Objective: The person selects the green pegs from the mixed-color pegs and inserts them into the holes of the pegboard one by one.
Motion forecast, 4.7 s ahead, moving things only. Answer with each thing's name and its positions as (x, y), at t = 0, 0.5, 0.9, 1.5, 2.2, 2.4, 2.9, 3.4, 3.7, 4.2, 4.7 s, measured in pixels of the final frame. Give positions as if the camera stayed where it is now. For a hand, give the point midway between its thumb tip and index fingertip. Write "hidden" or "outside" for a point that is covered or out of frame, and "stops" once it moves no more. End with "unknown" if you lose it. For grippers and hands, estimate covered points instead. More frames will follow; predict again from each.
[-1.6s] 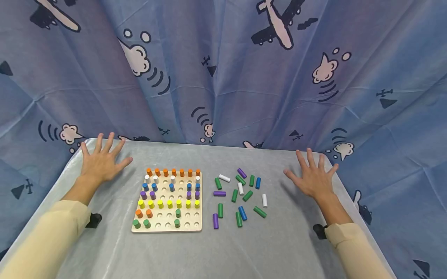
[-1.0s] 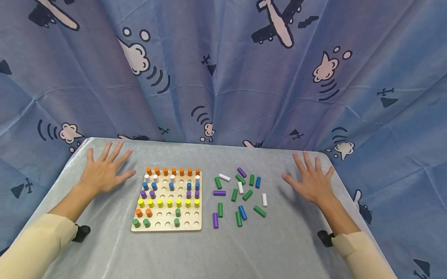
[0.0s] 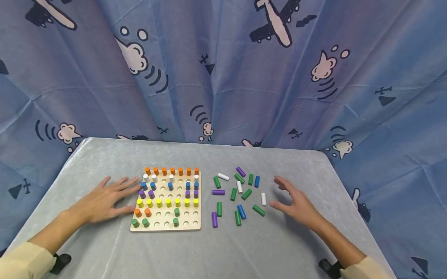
green peg: (258, 210) (258, 210) (258, 210) (258, 210) (255, 206) (258, 203) (250, 202) (227, 197) (214, 200) (202, 206) (197, 209)
right hand: (279, 189) (271, 202) (267, 208) (269, 209) (265, 203) (265, 199) (256, 196) (233, 193) (220, 196) (208, 202) (202, 206)

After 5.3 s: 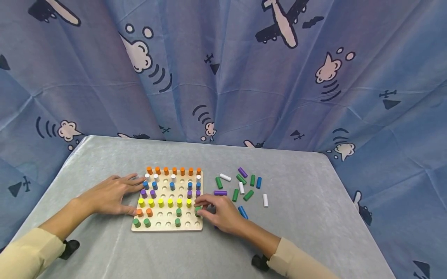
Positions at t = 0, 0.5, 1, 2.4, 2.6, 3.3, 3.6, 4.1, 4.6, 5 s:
green peg: (249, 195) (249, 195) (249, 195) (248, 193) (248, 193) (246, 194) (242, 194) (234, 198) (214, 209) (199, 209)
right hand: (203, 208) (203, 209) (206, 207) (257, 190) (257, 190) (256, 190) (251, 189) (241, 192) (221, 203) (208, 202)

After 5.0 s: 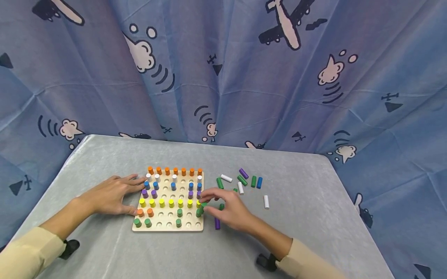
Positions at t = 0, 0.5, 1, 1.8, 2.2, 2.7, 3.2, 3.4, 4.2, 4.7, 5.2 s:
green peg: (200, 210) (193, 210) (190, 212) stops
green peg: (254, 181) (254, 181) (254, 181) (254, 181) (254, 181) (254, 181) (254, 181) (254, 181) (253, 182) (241, 185) (222, 199)
right hand: (209, 203) (199, 204) (197, 207) (216, 193) (250, 173) (261, 173) (261, 176) (260, 177) (258, 178) (245, 181) (225, 195)

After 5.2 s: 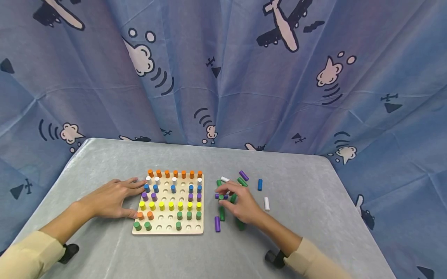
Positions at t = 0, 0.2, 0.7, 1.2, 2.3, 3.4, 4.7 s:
green peg: (221, 201) (214, 208) (203, 218) (199, 223) stops
right hand: (224, 197) (218, 205) (208, 217) (203, 221) (215, 207) (252, 183) (252, 181)

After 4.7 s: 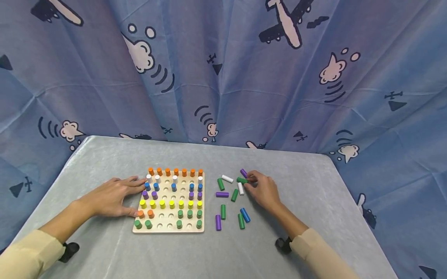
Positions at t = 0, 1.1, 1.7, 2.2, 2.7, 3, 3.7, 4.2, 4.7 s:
green peg: (242, 181) (210, 202) (198, 215) (191, 221) stops
right hand: (253, 180) (218, 200) (204, 213) (197, 219) (194, 223) (194, 224) (232, 207) (245, 214) (244, 214)

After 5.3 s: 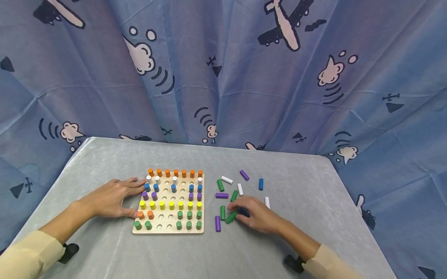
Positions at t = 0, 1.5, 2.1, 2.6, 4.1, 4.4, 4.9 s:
green peg: (231, 217) (182, 204) (171, 212) stops
right hand: (239, 213) (186, 201) (174, 210) (172, 211) (217, 189) (235, 188) (241, 191)

